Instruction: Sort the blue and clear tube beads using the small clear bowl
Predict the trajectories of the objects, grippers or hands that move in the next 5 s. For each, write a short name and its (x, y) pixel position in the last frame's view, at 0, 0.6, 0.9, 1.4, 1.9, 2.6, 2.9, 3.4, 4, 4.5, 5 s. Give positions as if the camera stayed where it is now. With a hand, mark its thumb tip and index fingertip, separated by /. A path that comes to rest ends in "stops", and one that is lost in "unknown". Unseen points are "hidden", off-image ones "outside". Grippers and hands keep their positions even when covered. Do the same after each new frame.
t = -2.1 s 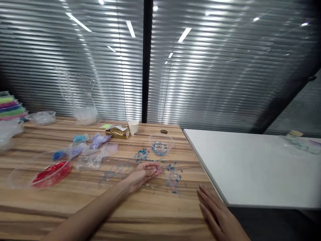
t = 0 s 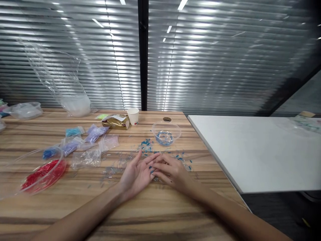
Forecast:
small bunch of blue tube beads: (151, 171) (159, 150) (161, 141) (166, 129) hidden hidden hidden hidden hidden hidden hidden
bunch of clear tube beads: (113, 171) (113, 171) (113, 171) (113, 171) (117, 172) (124, 172) (126, 175) (120, 173) (113, 172) (121, 173) (128, 175)
left hand: (143, 150)/(160, 153) (148, 153)/(158, 158) (151, 154)/(156, 161) (159, 170)/(161, 163) (128, 137)/(132, 141) (122, 184)/(126, 159) (126, 191)/(132, 165) (139, 192)/(148, 167) (145, 196)/(154, 174) (135, 180)/(146, 175) (118, 172)/(128, 167)
right hand: (155, 172)/(152, 169) (155, 171)/(151, 173) (156, 172)/(153, 174) (166, 131)/(164, 133) (164, 158)/(159, 153) (161, 204)/(154, 175) (169, 206)/(162, 177) (160, 204)/(152, 172) (150, 174)/(143, 162) (152, 181)/(145, 164) (154, 176)/(148, 162)

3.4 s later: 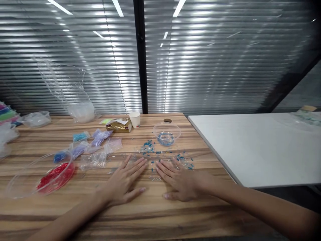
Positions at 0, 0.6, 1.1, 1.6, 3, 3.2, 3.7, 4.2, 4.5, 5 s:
bunch of clear tube beads: (125, 172) (118, 170) (125, 172) (132, 174) hidden hidden hidden hidden hidden (122, 168)
left hand: (143, 190)/(150, 165) (148, 193)/(156, 172) (139, 178)/(149, 173) (123, 170)/(132, 166) unknown
right hand: (163, 200)/(155, 171) (152, 172)/(145, 161) (154, 179)/(147, 163) (157, 174)/(150, 161) unknown

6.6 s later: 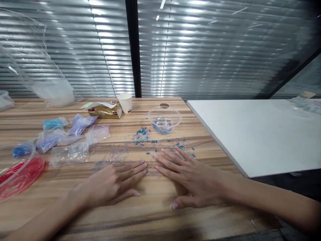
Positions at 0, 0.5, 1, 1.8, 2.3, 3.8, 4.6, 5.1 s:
left hand: (138, 194)/(152, 172) (139, 193)/(149, 181) (141, 197)/(151, 185) (137, 179)/(149, 169) (135, 163)/(141, 139) (169, 111)/(175, 107) (146, 152)/(150, 153) (147, 151)/(148, 154)
right hand: (172, 213)/(155, 167) (181, 203)/(166, 174) (172, 204)/(160, 175) (170, 136)/(170, 143) (168, 143)/(165, 147) (172, 142)/(170, 142) (169, 145)/(168, 145) (157, 150)/(154, 152)

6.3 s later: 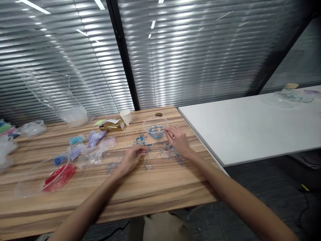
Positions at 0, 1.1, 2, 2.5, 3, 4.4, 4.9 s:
left hand: (144, 153)/(147, 151) (159, 155)/(162, 145) unknown
right hand: (166, 132)/(162, 131) (162, 143)/(161, 143) stops

